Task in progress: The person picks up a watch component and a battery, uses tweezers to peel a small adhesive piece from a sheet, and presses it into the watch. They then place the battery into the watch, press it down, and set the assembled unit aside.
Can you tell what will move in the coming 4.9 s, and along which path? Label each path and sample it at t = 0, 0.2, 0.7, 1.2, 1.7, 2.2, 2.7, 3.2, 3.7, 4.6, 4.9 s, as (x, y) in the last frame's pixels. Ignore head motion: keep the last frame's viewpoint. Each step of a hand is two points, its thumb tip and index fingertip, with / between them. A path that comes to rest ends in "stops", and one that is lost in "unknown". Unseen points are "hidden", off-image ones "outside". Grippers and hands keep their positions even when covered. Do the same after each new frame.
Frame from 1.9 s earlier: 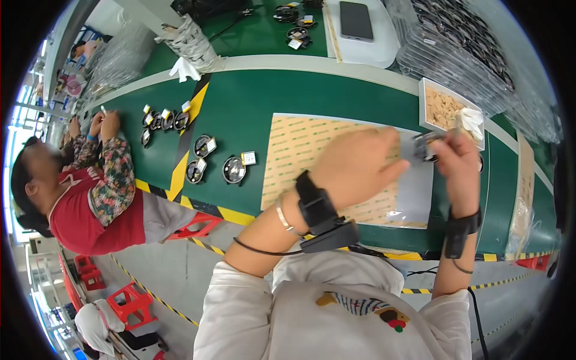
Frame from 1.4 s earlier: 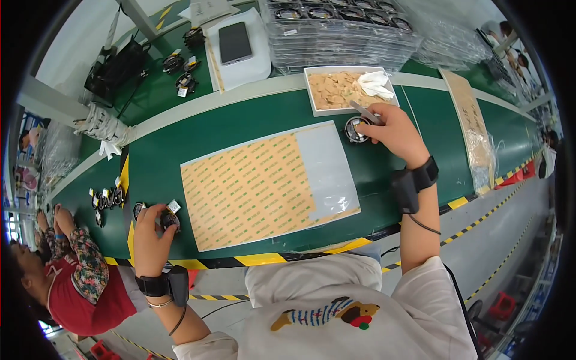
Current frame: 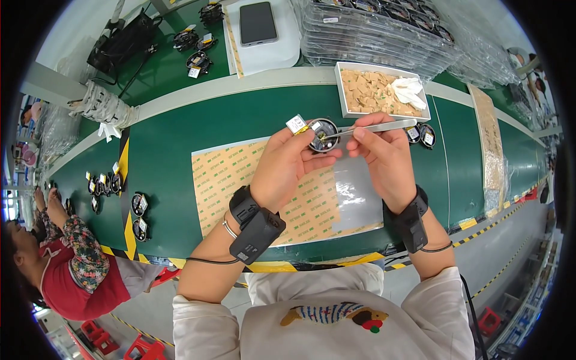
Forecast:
metal tweezers: (373, 128) (370, 154) (362, 157) (370, 164) (392, 125) (392, 143) (379, 137) (433, 111) (449, 110) (355, 154) (354, 158)
sheet of tan adhesive pieces: (286, 191) (286, 191) (281, 183) stops
round black watch case with battery: (322, 135) (319, 136) (300, 123) (302, 121) (336, 156) (333, 160) (326, 158) (330, 160) (330, 164) (330, 147) (325, 148)
small tan adhesive piece: hidden hidden (329, 200) (339, 226) (341, 156) (334, 157) (327, 159) (394, 102) hidden hidden hidden
left hand: (309, 130)/(326, 124) (305, 126)/(319, 119) (303, 125)/(301, 103) (304, 126)/(304, 107) (327, 163)/(340, 145) (337, 159)/(339, 156) (329, 159)/(339, 151) (322, 155)/(343, 147) (323, 156)/(344, 150) (324, 142)/(334, 137) (323, 148)/(333, 139)
right hand: (358, 132)/(357, 126) (358, 176)/(356, 164) (347, 181)/(346, 171) (355, 182)/(356, 175) (376, 131)/(376, 126) (363, 150)/(363, 142) (359, 148)/(357, 141) (409, 107)/(408, 101) (428, 104)/(426, 100) (343, 155)/(351, 148) (337, 156)/(350, 155)

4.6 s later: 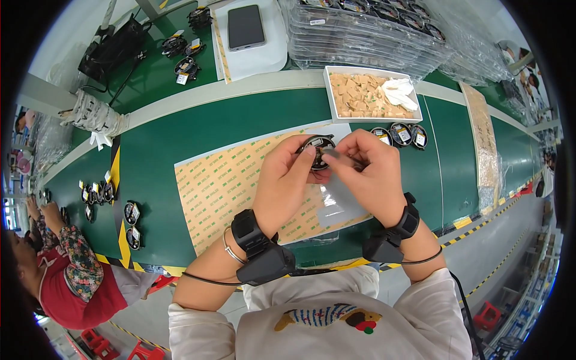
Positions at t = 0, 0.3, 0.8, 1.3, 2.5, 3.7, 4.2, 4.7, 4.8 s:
metal tweezers: (344, 158) (342, 162) (356, 149) (363, 150) (413, 98) (354, 147) (348, 148) (361, 165) (360, 181)
sheet of tan adhesive pieces: (270, 189) (270, 189) (270, 189) (270, 189) (270, 189) (254, 171) (257, 171) (270, 185) (263, 180)
round black watch case with battery: (318, 152) (313, 153) (324, 157) (329, 175) (408, 130) (418, 136) stops
round black watch case with battery: (134, 238) (134, 238) (134, 238) (134, 238) (134, 235) (243, 109) (273, 120) (292, 130) (283, 126)
small tan adhesive piece: hidden hidden hidden hidden hidden hidden (302, 174) (319, 202) (321, 222)
left hand: (311, 148)/(322, 142) (311, 154)/(321, 144) (323, 166)/(328, 144) (336, 184)/(328, 179) (134, 234)/(126, 230) (239, 102)/(254, 103) (264, 118)/(280, 116) (281, 129)/(297, 119) (275, 127)/(290, 115)
right hand: (332, 159)/(340, 152) (325, 161)/(338, 160) (328, 159)/(350, 162) (331, 172)/(347, 172) (402, 118)/(404, 111) (334, 157)/(335, 148) (334, 154)/(333, 147) (348, 187)/(350, 181) (349, 188)/(351, 182)

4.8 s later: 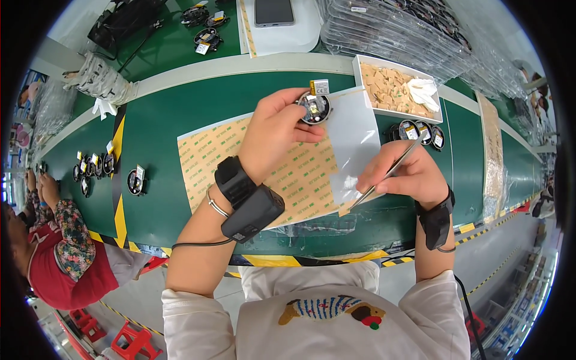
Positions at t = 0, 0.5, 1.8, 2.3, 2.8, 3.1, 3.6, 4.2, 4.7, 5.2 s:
metal tweezers: (387, 173) (402, 130) (404, 136) (405, 140) (441, 114) (452, 120) (381, 150) (391, 147) (387, 125) (384, 138)
sheet of tan adhesive pieces: (283, 162) (292, 172) stops
round black watch case with battery: (314, 107) (341, 143) (341, 134) (342, 133) (348, 148) (353, 159) (348, 142) (347, 134) (355, 142) (348, 161)
small tan adhesive piece: (344, 211) (349, 150) (341, 134) (341, 134) (402, 103) hidden hidden hidden hidden hidden
left hand: (304, 107)/(319, 97) (340, 129)/(344, 138) (335, 139)/(345, 129) (335, 140)/(347, 127) (335, 142)/(354, 135) (342, 153)/(360, 153) (339, 138)/(351, 134) (342, 143)/(352, 123) (349, 153)/(356, 129) (355, 176)/(341, 162)
right hand: (376, 179)/(378, 173) (391, 129)/(390, 127) (379, 139)/(380, 128) (382, 138)/(383, 131) (425, 108)/(425, 102) (430, 110)/(428, 99) (361, 147)/(367, 143) (353, 143)/(362, 147) (354, 147)/(372, 146) (355, 163)/(371, 157)

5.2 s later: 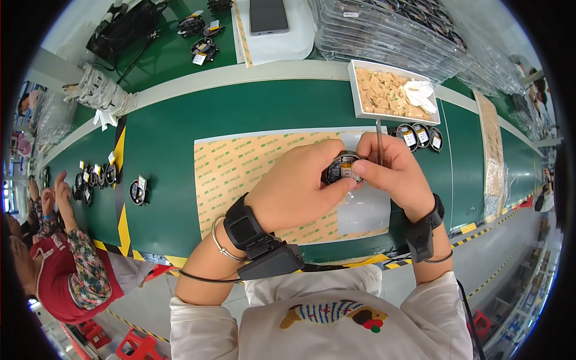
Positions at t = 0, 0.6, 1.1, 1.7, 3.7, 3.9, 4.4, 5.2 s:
metal tweezers: (379, 144) (369, 146) (435, 115) (459, 114) (377, 157) (399, 140) (390, 139) (399, 141)
sheet of tan adhesive pieces: (286, 186) (286, 186) (286, 186) (286, 186) (285, 171) stops
round black watch case with battery: (343, 169) (345, 168) (422, 133) stops
round black watch case with battery: hidden (128, 217) (126, 207) (127, 210) (298, 117) (337, 164) (342, 177) (343, 166)
small tan adhesive piece: hidden hidden hidden hidden (339, 208) (350, 176) (342, 179) (339, 166)
left hand: (351, 182)/(338, 169) (348, 181)/(344, 168) (136, 193)/(126, 182) (132, 206)/(117, 195) (301, 105)/(310, 109) (338, 148)/(340, 154) (341, 164)/(342, 174) (338, 160)/(348, 157)
right hand: (351, 170)/(366, 163) (348, 166)/(364, 166) (421, 127)/(429, 130) (447, 118)/(445, 118) (365, 164)/(366, 158) (389, 146)/(386, 139) (371, 153)/(373, 144) (373, 153)/(372, 143)

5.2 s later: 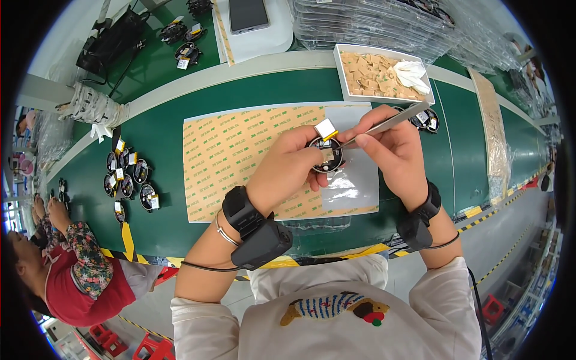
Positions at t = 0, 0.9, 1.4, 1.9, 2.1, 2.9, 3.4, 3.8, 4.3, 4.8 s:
metal tweezers: (387, 124) (430, 97) (391, 129) (360, 144) (368, 129) (373, 121) (362, 121) (376, 135) (359, 142) (380, 127)
round black watch case with battery: (326, 154) (326, 147) (333, 153) (329, 140) (331, 139) (334, 141) (339, 147) (343, 151) (332, 150) (337, 142)
small tan adhesive piece: (328, 155) (386, 85) hidden hidden hidden hidden hidden hidden hidden hidden
left hand: (326, 149)/(337, 145) (318, 143)/(338, 135) (326, 153)/(346, 142) (324, 142)/(338, 125) (323, 136)/(335, 124) (339, 150)/(337, 126) (344, 159)/(334, 149) (346, 167)/(339, 159) (344, 162)/(333, 158) (349, 157)/(343, 142)
right hand: (361, 139)/(359, 129) (402, 97)/(403, 90) (376, 124)/(367, 106) (346, 150)/(349, 140) (346, 141)/(354, 136) (347, 142)/(354, 134) (348, 147)/(353, 144) (345, 153)/(357, 158) (339, 151)/(356, 163) (357, 150)/(359, 144)

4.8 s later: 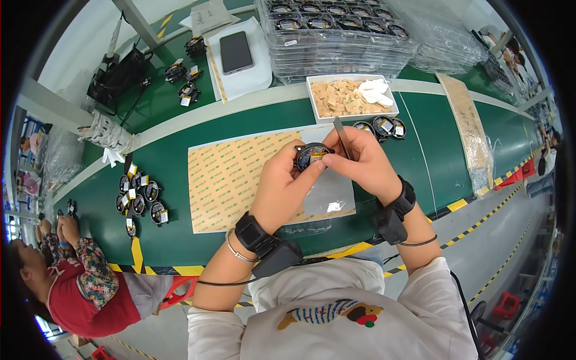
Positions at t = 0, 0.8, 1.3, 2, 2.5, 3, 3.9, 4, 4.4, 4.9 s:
metal tweezers: (343, 139) (412, 111) (366, 122) (335, 148) (342, 138) (342, 160) (387, 104) (397, 104) (402, 104) (320, 156)
round black watch case with battery: (312, 157) (404, 124) (401, 124) (395, 125) stops
round black watch case with battery: (131, 227) (131, 227) (132, 219) (281, 152) (296, 168) (292, 172) (294, 161) (292, 161) (294, 163) (301, 164)
small tan adhesive piece: hidden hidden hidden (304, 180) (297, 167) hidden hidden hidden hidden hidden
left hand: (321, 166)/(316, 156) (135, 239)/(129, 236) (129, 217)/(125, 212) (276, 140)/(288, 137) (291, 169)/(305, 157) (295, 172)/(304, 168) (286, 162)/(304, 148) (287, 163)/(303, 147) (295, 166)/(304, 149) (301, 173)/(304, 146)
right hand: (325, 159)/(328, 154) (411, 118)/(413, 112) (354, 119)/(343, 132) (323, 161)/(322, 158) (323, 150)/(323, 144) (319, 166)/(316, 159) (369, 105)/(370, 100) (374, 106)/(375, 100) (379, 107)/(379, 102) (309, 163)/(316, 152)

